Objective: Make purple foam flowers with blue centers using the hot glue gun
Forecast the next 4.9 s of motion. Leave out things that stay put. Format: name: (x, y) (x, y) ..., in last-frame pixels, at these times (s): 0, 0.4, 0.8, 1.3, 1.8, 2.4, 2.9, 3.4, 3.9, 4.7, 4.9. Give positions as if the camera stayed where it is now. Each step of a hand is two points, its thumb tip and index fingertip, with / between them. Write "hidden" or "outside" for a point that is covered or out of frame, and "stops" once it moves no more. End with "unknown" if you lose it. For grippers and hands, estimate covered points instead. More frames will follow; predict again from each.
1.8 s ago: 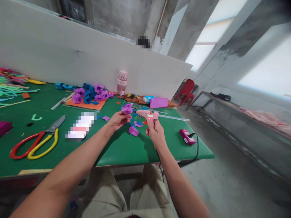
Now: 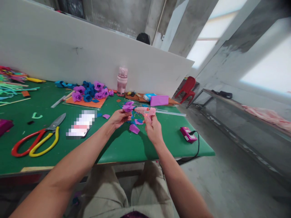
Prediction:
pink hot glue gun: (147, 112) (147, 112) (147, 112) (146, 115) (142, 115) (142, 114) (145, 114) (149, 117) (156, 118) (166, 124) (166, 124)
right hand: (146, 118)/(145, 116) (146, 118)/(145, 116) (146, 117)/(146, 115) (146, 121)/(144, 118) (141, 120)/(140, 118) (142, 120)/(141, 117) (144, 119)/(142, 119) (149, 119)/(147, 121) (153, 123)/(153, 124) (155, 112)/(155, 112) (141, 109)/(137, 109)

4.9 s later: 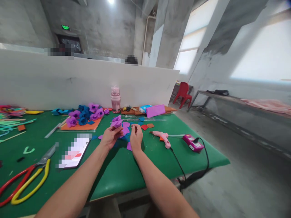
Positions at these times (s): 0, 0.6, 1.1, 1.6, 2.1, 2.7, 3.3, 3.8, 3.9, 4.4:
purple foam flower with blue center: (117, 122) (118, 124) (122, 125) (122, 125) (122, 125) (121, 124) (120, 124) (117, 122) (118, 123) (124, 126)
left hand: (123, 127)/(121, 126) (125, 128)/(122, 127) (127, 130)/(126, 127) (127, 130)/(126, 128) (127, 130)/(125, 127) (126, 130)/(124, 127) (126, 129)/(123, 126) (125, 128)/(122, 127) (125, 128)/(122, 127) (127, 131)/(126, 130)
right hand: (135, 125)/(132, 125) (132, 126)/(127, 125) (127, 130)/(124, 126) (126, 131)/(124, 126) (125, 133)/(122, 125) (127, 131)/(124, 125) (125, 134)/(122, 126) (134, 125)/(133, 126) (134, 125)/(133, 127) (125, 131)/(124, 127)

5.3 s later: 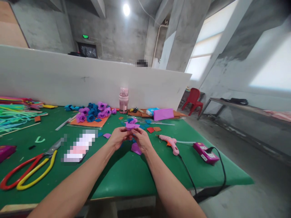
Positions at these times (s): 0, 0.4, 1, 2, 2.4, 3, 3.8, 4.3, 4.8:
left hand: (135, 131)/(134, 130) (131, 128)/(129, 127) (127, 125)/(125, 126) (130, 129)/(128, 129) (131, 129)/(128, 129) (131, 129)/(128, 128) (132, 129)/(128, 128) (132, 129)/(129, 128) (133, 130)/(132, 129)
right hand: (132, 130)/(132, 129) (136, 127)/(138, 127) (131, 131)/(133, 131) (133, 129)/(136, 129) stops

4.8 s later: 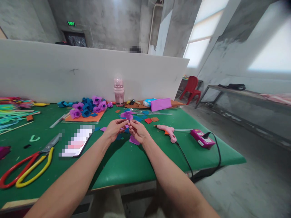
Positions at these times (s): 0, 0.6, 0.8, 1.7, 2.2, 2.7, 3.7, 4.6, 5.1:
purple foam flower with blue center: (127, 116) (123, 115) (123, 114) (123, 113) (128, 117) (128, 115) (131, 117) (134, 115) (128, 116)
right hand: (129, 121)/(131, 122) (129, 122)/(129, 118) (127, 122)/(127, 117) (131, 118)/(131, 118) (129, 121)/(131, 121) (130, 120)/(130, 119) (129, 121)/(129, 119) (132, 119)/(132, 117) (130, 120)/(132, 120)

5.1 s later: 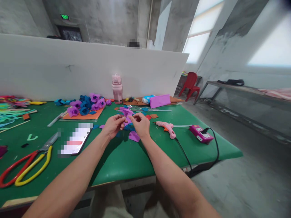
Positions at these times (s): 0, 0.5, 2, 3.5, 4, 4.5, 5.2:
purple foam flower with blue center: (127, 113) (128, 115) (122, 117) (68, 94) (85, 99) (90, 103) (96, 108)
left hand: (128, 118)/(125, 118) (129, 121)/(127, 121) (121, 118)/(123, 115) (63, 97)/(67, 97) (87, 105)/(89, 102) unknown
right hand: (129, 117)/(131, 117) (132, 117)/(130, 116) (135, 113)/(132, 116) (140, 113)/(132, 116) (133, 116)/(129, 120) (132, 117)/(130, 121) (131, 118)/(130, 122)

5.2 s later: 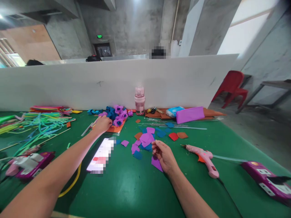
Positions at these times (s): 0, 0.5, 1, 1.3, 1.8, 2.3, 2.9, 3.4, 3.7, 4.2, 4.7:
large purple foam piece: (157, 163) (157, 163) (157, 163) (157, 163) (157, 163) (157, 163) (157, 163) (161, 160) (161, 150) (144, 144) hidden
left hand: (112, 123)/(112, 124) (112, 124)/(112, 125) (113, 124)/(113, 126) (112, 123)/(111, 125) (122, 134)/(123, 134) (131, 137)/(132, 134) (146, 138)/(149, 134) (163, 163)/(165, 162) (152, 154)/(158, 155) (140, 150)/(146, 150) (156, 133)/(160, 134)
right hand: (155, 141)/(154, 144) (157, 140)/(155, 143) (156, 142)/(154, 144) (157, 140)/(155, 143) (172, 137)/(169, 138) (181, 138)/(177, 138) (180, 137)/(176, 138) (181, 138)/(177, 138) (175, 137)/(171, 139) (152, 145)/(150, 150) (160, 143)/(156, 151)

